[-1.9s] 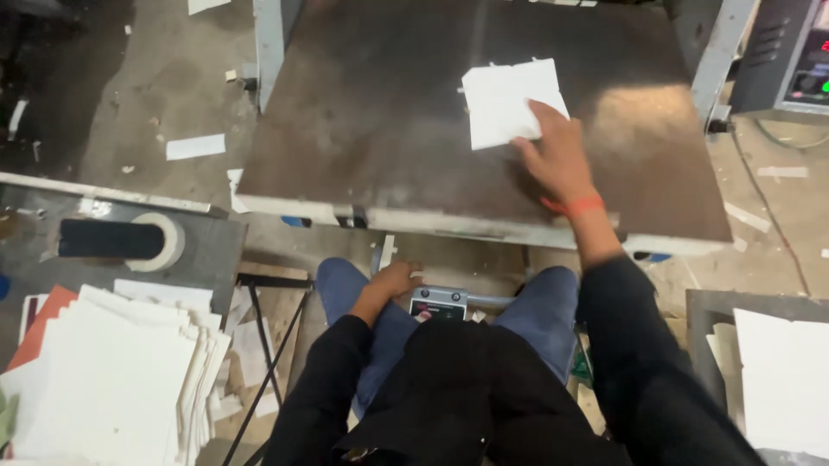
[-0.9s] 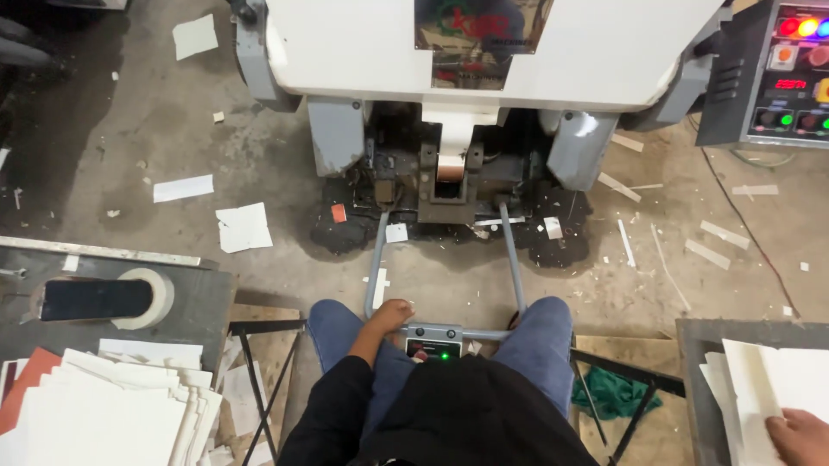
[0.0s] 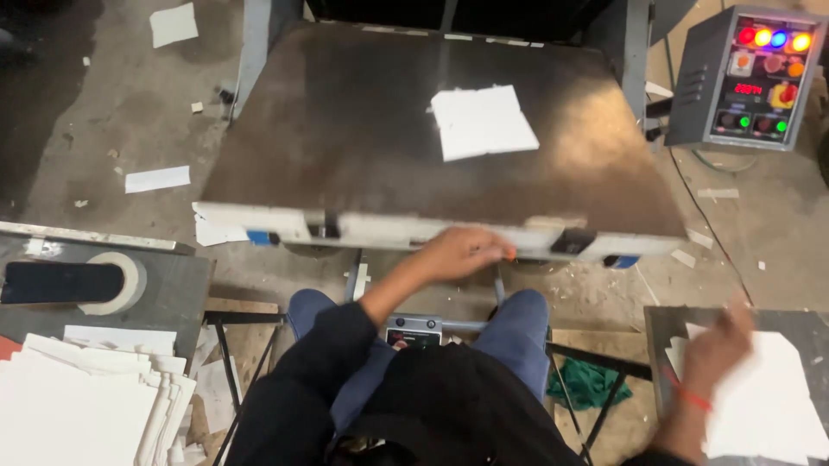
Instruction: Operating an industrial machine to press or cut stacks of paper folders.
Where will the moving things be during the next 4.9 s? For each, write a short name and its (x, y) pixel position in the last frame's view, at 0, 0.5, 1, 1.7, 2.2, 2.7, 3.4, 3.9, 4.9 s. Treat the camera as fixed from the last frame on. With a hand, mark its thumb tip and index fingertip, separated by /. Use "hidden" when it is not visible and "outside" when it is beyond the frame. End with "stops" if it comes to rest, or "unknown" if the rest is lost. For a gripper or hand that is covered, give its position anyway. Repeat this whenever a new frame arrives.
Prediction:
white die-cut paper folder: (482, 123) (415, 245) (50, 409) hidden hidden hidden hidden (96, 400) hidden
white die-cut paper folder: (738, 304) (476, 172) (467, 167) (483, 149) hidden hidden hidden (460, 235) (163, 364)
white die-cut paper folder: (767, 395) (767, 395) (767, 395) (767, 395) (799, 392) (804, 403) outside (490, 177) (479, 177)
left hand: (496, 253)/(504, 246) (385, 300)/(396, 277) outside/(110, 454) (410, 333)/(416, 319) (383, 327)/(388, 286) (398, 312)/(396, 305) (480, 290)/(494, 282) (453, 306)/(457, 267) (262, 367)/(259, 355)
right hand: (723, 321)/(722, 300) (496, 209)/(476, 191) (497, 199)/(471, 182) (726, 273)/(760, 265) (701, 403)/(738, 400) (725, 416)/(751, 411) (806, 343)/(825, 310) (502, 216)/(489, 204) (479, 207)/(484, 188)

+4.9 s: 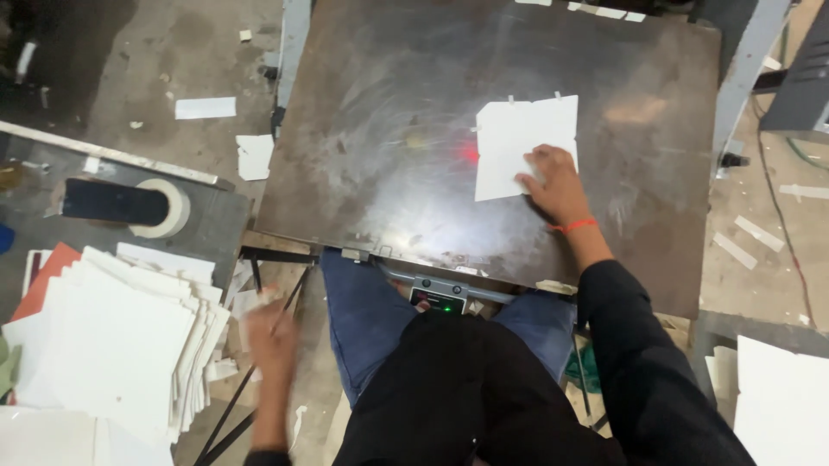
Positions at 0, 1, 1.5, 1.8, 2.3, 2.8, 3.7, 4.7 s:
white die-cut paper folder: (525, 145) hidden hidden hidden (553, 109) (380, 216) (121, 330) (121, 330)
white die-cut paper folder: (785, 404) (804, 408) outside outside (763, 214) (536, 135) (536, 131) hidden
left hand: (285, 315)/(284, 305) (420, 269)/(417, 264) (386, 259)/(381, 258) (436, 276)/(437, 269) (560, 216)/(563, 204) (353, 268)/(364, 250) (273, 301)/(274, 290) (374, 245)/(370, 243)
right hand: (520, 177)/(528, 156) (737, 421)/(755, 430) (760, 438)/(771, 450) (755, 436)/(765, 446) (722, 279)/(738, 252) (550, 179)/(534, 164) (533, 162)/(538, 142) (756, 420)/(768, 430)

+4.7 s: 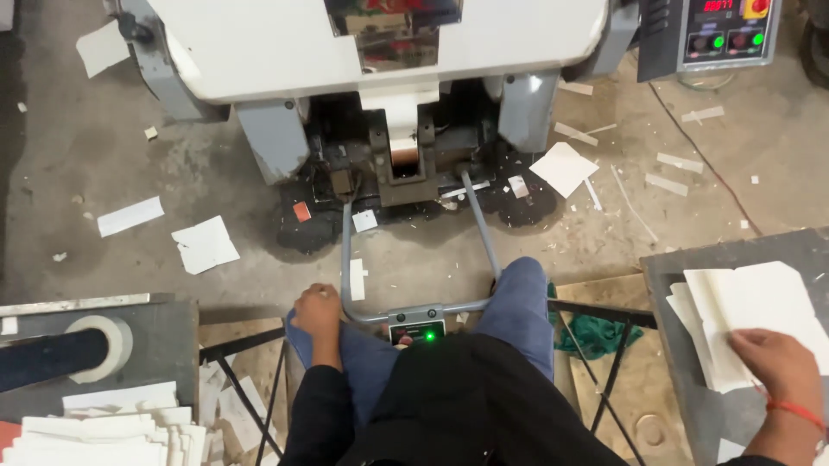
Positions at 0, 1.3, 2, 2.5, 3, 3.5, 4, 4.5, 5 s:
white die-cut paper folder: hidden (415, 129) (83, 454) outside stops
white die-cut paper folder: (767, 317) (473, 144) (443, 134) (448, 136) (446, 18) (446, 18) (446, 18) (446, 18) (436, 221)
white die-cut paper folder: hidden (745, 309) (745, 309) (745, 309) (745, 309) (759, 318) (770, 315) (815, 276) (459, 141)
left hand: (336, 284)/(332, 283) (467, 220)/(450, 176) outside (299, 340)/(296, 326) (402, 289)/(397, 287) (400, 292)/(396, 291) (400, 291)/(397, 290) (460, 269)/(468, 259) (432, 284)/(433, 239)
right hand: (729, 335)/(743, 340) (501, 177)/(485, 154) (469, 168)/(454, 162) (437, 156)/(441, 136) (673, 185)/(661, 186) (702, 333)/(733, 338) (721, 337)/(727, 344) (784, 289)/(781, 281) (481, 185)/(462, 169)

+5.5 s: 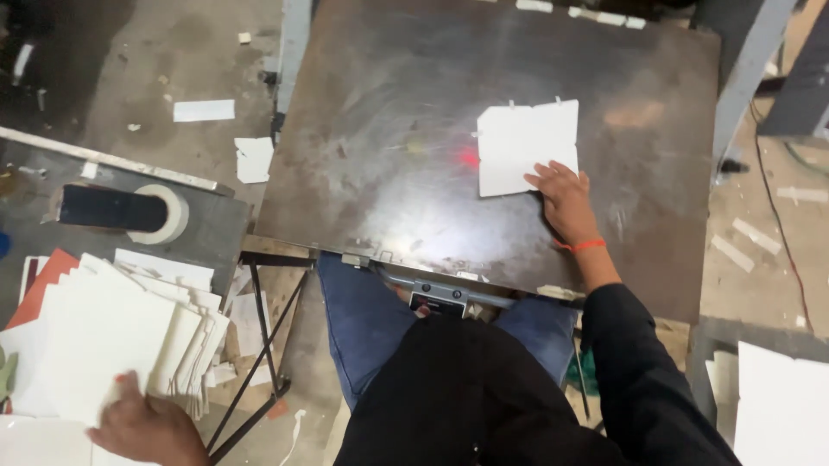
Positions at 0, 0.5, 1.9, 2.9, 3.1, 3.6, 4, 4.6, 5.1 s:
white die-cut paper folder: (526, 148) (530, 154) hidden (529, 149) (500, 231) (91, 328) (97, 361) stops
white die-cut paper folder: (785, 408) (785, 408) (823, 439) (607, 165) (541, 159) (526, 136) (522, 148) hidden hidden
white die-cut paper folder: hidden hidden hidden (775, 410) (775, 410) (775, 410) (775, 410) (775, 410) (797, 404)
left hand: (145, 398)/(142, 381) (341, 309)/(342, 298) (430, 279)/(427, 282) (526, 227)/(525, 181) (469, 281)/(481, 247) (134, 383)/(136, 366) (229, 325)/(231, 317) (442, 288)/(440, 279) (444, 295)/(439, 292)
right hand: (552, 195)/(528, 179) (527, 181)/(537, 158) (749, 442)/(759, 446) (596, 222)/(591, 195) (547, 201)/(534, 183) (543, 177)/(531, 166) (511, 184)/(523, 157) (687, 242)/(684, 221) (748, 402)/(763, 408)

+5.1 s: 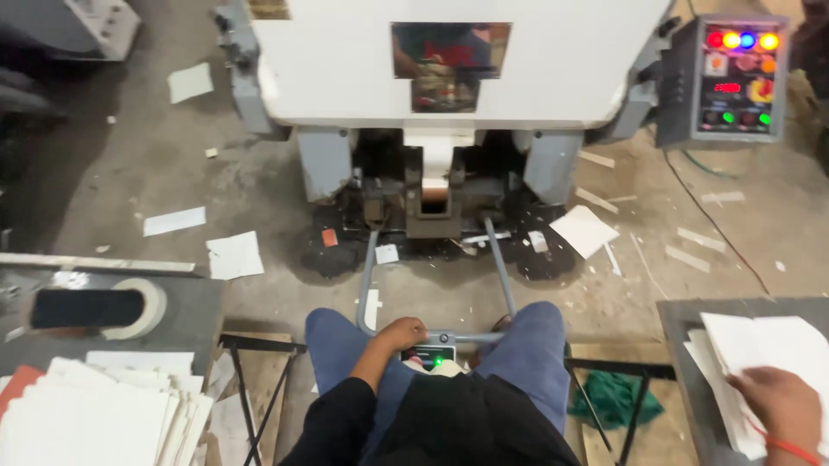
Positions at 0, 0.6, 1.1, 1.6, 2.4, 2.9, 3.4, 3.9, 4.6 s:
white die-cut paper folder: hidden hidden (474, 115) (430, 250) (60, 418) (83, 425) stops
white die-cut paper folder: (771, 362) (771, 357) (619, 269) (482, 189) (458, 175) (466, 121) hidden hidden (500, 90)
white die-cut paper folder: hidden hidden (733, 357) (733, 357) (733, 357) (733, 357) (770, 376) (785, 376) hidden
left hand: (429, 336)/(424, 335) (424, 336)/(419, 335) (486, 308)/(490, 306) (414, 307)/(417, 279) (146, 458)/(133, 452) (387, 324)/(382, 311) (409, 328)/(404, 326) (406, 319)/(403, 318) (467, 312)/(473, 306)

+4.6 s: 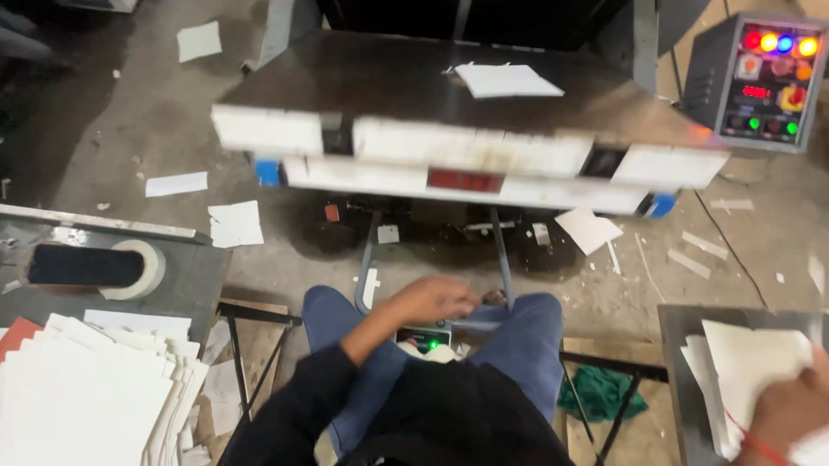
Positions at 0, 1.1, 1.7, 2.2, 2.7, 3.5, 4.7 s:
white die-cut paper folder: (508, 82) (36, 429) (66, 415) (66, 415) (66, 415) (66, 415) hidden
white die-cut paper folder: hidden (462, 164) (471, 154) hidden hidden (480, 66) (49, 414)
white die-cut paper folder: (754, 369) (754, 369) (754, 369) (751, 359) (771, 366) (788, 329) (448, 162)
left hand: (467, 307)/(473, 302) outside (332, 311)/(329, 299) (396, 314)/(391, 310) (396, 311)/(392, 309) (440, 328)/(452, 326) outside/(107, 454)

